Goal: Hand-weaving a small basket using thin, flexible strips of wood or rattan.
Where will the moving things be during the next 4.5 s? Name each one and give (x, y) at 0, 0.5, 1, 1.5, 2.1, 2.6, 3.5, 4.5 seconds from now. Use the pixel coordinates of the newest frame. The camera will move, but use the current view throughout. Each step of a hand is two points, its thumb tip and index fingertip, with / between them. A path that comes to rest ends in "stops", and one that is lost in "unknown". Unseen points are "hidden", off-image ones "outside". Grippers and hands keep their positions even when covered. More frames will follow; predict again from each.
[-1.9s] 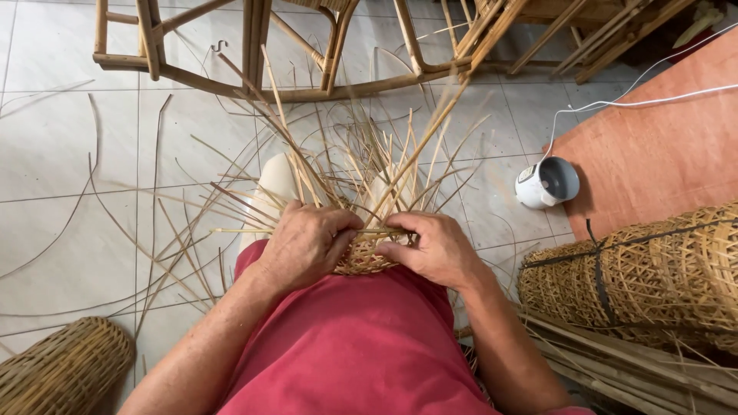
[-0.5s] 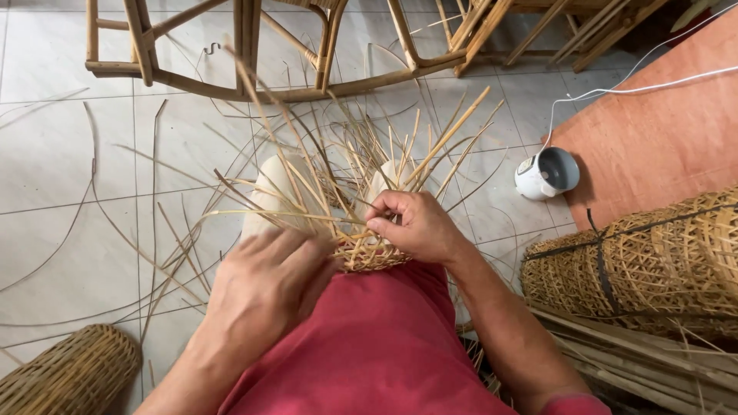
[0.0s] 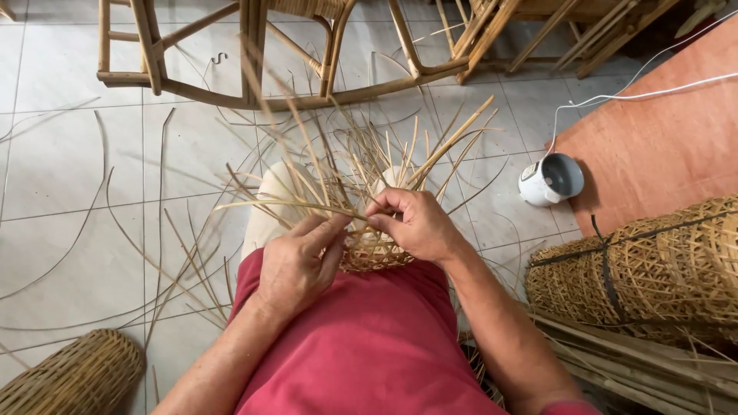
left hand: (345, 239)/(351, 217) (336, 203)/(354, 204) (338, 219)/(342, 217) (307, 275)/(300, 274) (327, 261)/(331, 261) (352, 225)/(352, 221) (359, 228)/(350, 224) (348, 245)/(351, 248)
right hand: (369, 222)/(366, 217) (369, 221)/(368, 218) (365, 232)/(364, 225) (376, 224)/(372, 224) (382, 236)/(374, 235) (380, 231)/(374, 230) (376, 240)/(374, 245) (370, 243)/(373, 244)

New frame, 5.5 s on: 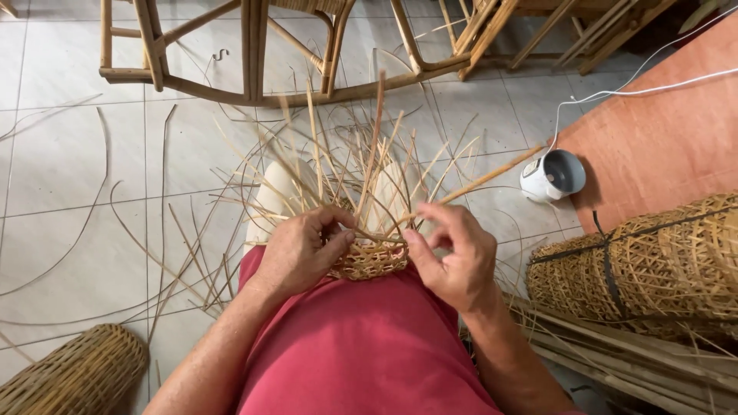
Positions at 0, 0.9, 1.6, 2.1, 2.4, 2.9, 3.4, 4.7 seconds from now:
left hand: (351, 237)/(352, 227) (348, 237)/(355, 223) (347, 239)/(354, 231) (355, 257)/(358, 235) (354, 255)/(358, 235) (358, 256)/(365, 239) (358, 257)/(342, 229) (361, 255)/(360, 238)
right hand: (409, 232)/(419, 206) (361, 225)/(354, 216) (369, 218)/(357, 219) (372, 213)/(368, 217) (385, 218)/(384, 203) (379, 232)/(358, 218) (384, 230)/(349, 230) (385, 236)/(347, 207)

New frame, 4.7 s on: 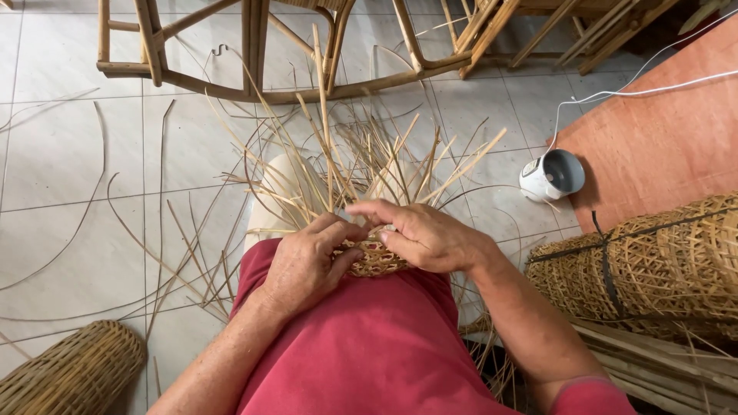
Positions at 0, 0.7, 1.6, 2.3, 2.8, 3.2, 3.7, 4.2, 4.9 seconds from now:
left hand: (363, 253)/(363, 236) (348, 268)/(339, 256) (350, 238)/(347, 238) (364, 220)/(360, 219) (345, 220)/(334, 221) (368, 226)/(354, 213) (310, 300)/(298, 295) (345, 240)/(345, 223) (373, 246)/(373, 214)
right hand: (388, 234)/(350, 205) (374, 236)/(364, 238) (377, 235)/(376, 242) (383, 236)/(383, 236) (379, 236)/(374, 240) (380, 239)/(380, 243) (375, 239)/(375, 247) (388, 243)/(379, 247) (386, 236)/(380, 240)

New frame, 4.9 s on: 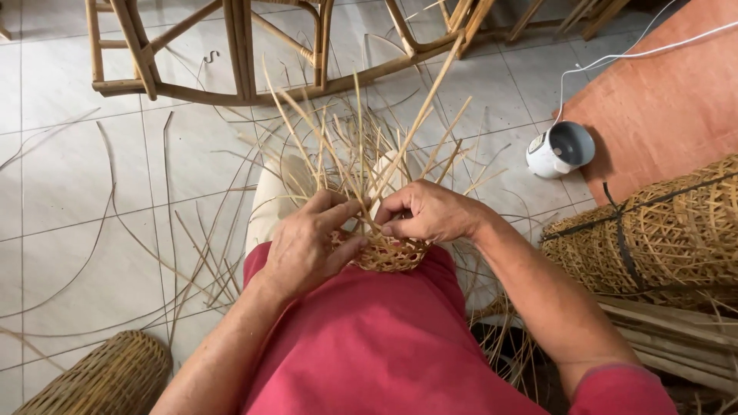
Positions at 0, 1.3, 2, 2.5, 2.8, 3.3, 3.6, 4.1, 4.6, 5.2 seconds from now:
left hand: (366, 243)/(363, 210) (359, 230)/(359, 229) (362, 234)/(355, 240) (363, 229)/(358, 227) (360, 230)/(356, 227) (359, 230)/(355, 226) (359, 234)/(355, 229) (360, 233)/(351, 231) (366, 233)/(356, 228) (367, 250)/(342, 219)
right hand: (379, 231)/(373, 235) (371, 228)/(365, 234) (366, 235)/(364, 238) (385, 194)/(386, 200) (367, 183)/(361, 178) (353, 206)/(349, 204) (365, 203)/(364, 197) (357, 167)/(346, 152) (373, 214)/(346, 207) (365, 220)/(346, 222)

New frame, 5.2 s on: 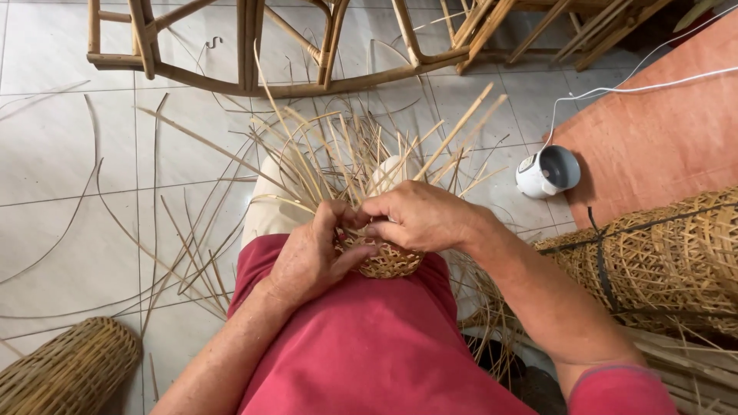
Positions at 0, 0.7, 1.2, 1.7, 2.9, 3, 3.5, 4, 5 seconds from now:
left hand: (374, 251)/(351, 217) (372, 253)/(376, 220) (348, 237)/(345, 228) (367, 198)/(363, 188) (323, 221)/(346, 216) (356, 218)/(322, 118) (370, 218)/(380, 199) (369, 222)/(370, 227) (379, 224)/(377, 226)
right hand: (374, 220)/(354, 221) (377, 224)/(378, 237) (376, 218)/(375, 231) (377, 222)/(382, 234) (384, 229)/(372, 240) (384, 232)/(382, 244) (393, 228)/(389, 237) (395, 229)/(386, 235) (390, 227)/(378, 230)

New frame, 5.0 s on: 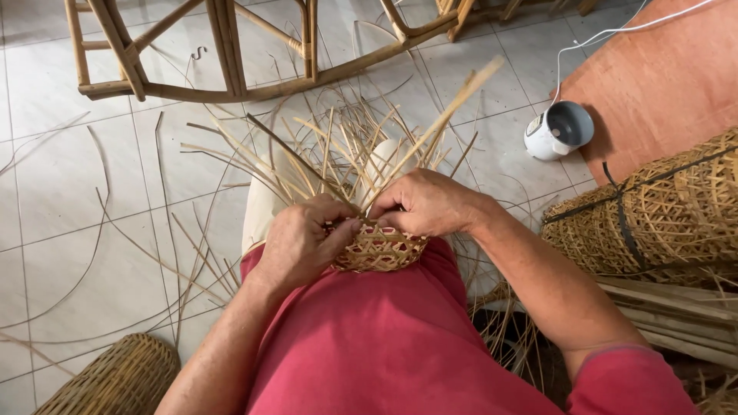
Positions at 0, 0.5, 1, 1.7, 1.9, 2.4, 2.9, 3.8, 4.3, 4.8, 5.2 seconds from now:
small partly woven rattan basket: (376, 240) (376, 240) (374, 238) (362, 246) (371, 240) (371, 242) (362, 245) (371, 240) (370, 241) stops
left hand: (360, 219)/(360, 221) (359, 214)/(352, 220) (358, 211)/(354, 221) (357, 221)/(359, 217) (351, 227)/(353, 220) (355, 220)/(358, 219) (345, 225)/(357, 218) (350, 232)/(360, 218) (353, 230)/(365, 218) (357, 236)/(358, 225) (360, 236)/(353, 208)
right hand: (376, 219)/(365, 223) (388, 220)/(366, 214) (422, 205)/(405, 195) (355, 217)/(352, 216) (389, 205)/(383, 197) (398, 208)/(388, 204) (375, 238)/(358, 221) (414, 222)/(450, 128) (436, 236)/(510, 142) (385, 242)/(336, 179) (382, 240)/(338, 180)

